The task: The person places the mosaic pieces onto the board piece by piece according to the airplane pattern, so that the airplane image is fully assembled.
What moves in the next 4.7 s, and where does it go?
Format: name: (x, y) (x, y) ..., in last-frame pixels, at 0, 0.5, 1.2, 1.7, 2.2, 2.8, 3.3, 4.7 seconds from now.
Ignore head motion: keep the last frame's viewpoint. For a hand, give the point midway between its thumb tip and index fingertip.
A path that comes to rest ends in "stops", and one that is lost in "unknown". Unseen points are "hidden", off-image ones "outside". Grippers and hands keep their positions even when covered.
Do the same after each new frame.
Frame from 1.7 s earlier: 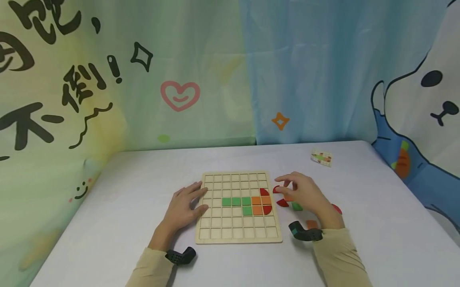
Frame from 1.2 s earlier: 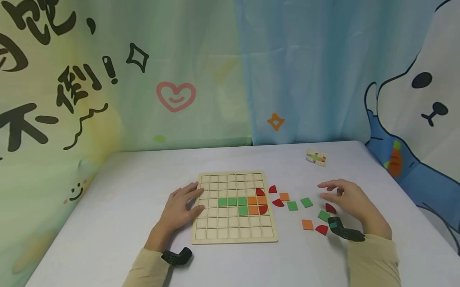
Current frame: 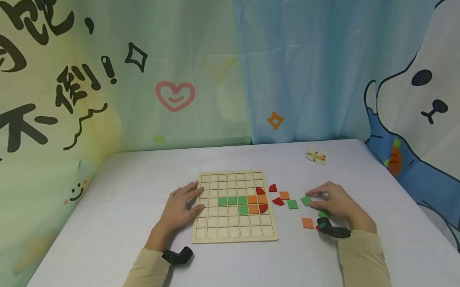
green square tile: (307, 201) (304, 198) (304, 198) (301, 194) (296, 189) (281, 184) (260, 189) (235, 206)
right hand: (310, 199) (308, 198) (308, 197) (305, 194) (301, 189) (286, 185) (266, 190) (241, 206)

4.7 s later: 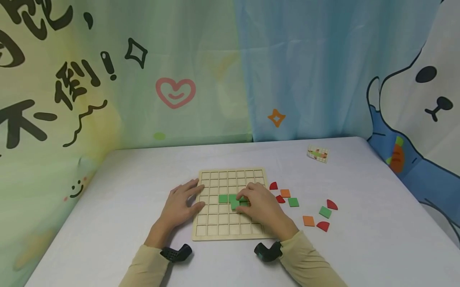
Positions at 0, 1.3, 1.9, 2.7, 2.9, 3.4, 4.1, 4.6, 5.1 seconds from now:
green square tile: (293, 202) (293, 202) (293, 202) (293, 202) (293, 202) (293, 202) (299, 196) (298, 193) (298, 191)
right hand: (241, 204) (240, 207) (241, 207) (244, 202) (253, 195) (286, 191) (300, 196) (303, 193) (302, 190)

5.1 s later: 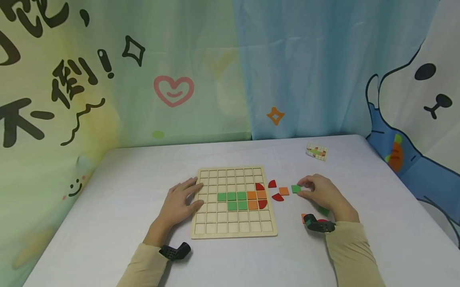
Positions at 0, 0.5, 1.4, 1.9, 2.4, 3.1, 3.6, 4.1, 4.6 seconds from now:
green square tile: (296, 189) (296, 187) (287, 184) (274, 185) (258, 188) (235, 199) (227, 205) (224, 205) (223, 206)
right hand: (301, 189) (300, 188) (293, 185) (280, 185) (264, 188) (243, 199) (234, 205) (231, 206) (229, 205)

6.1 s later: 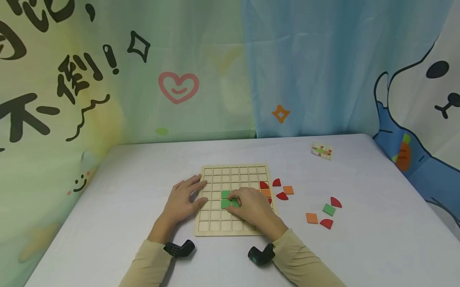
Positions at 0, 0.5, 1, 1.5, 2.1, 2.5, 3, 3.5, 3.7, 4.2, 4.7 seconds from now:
green square tile: (329, 210) (329, 210) (329, 210) (329, 210) (330, 210) (320, 207) (303, 200) (298, 200) (297, 200) (297, 198) (292, 190)
right hand: (233, 203) (233, 203) (250, 190) (288, 175) (326, 193) (315, 194) (304, 199) (300, 201) (302, 200) (301, 198) (297, 191)

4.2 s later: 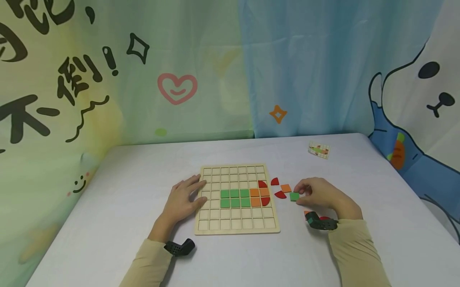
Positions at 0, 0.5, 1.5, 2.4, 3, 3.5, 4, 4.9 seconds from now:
green square tile: (295, 196) (290, 189) (256, 188) (229, 194) (216, 201) stops
right hand: (299, 197) (295, 190) (262, 188) (236, 195) (222, 200) stops

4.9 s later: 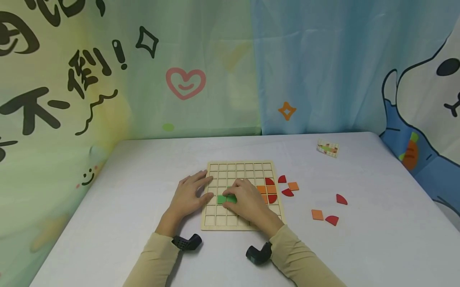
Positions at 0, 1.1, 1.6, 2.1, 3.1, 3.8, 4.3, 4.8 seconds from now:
red quarter-circle tile: (282, 179) (282, 179) (282, 179) (282, 179) (283, 179) (276, 173) (267, 176) (264, 175)
right hand: (229, 199) (230, 198) (255, 179) (288, 176) (289, 178) (283, 171) (271, 173) (268, 174)

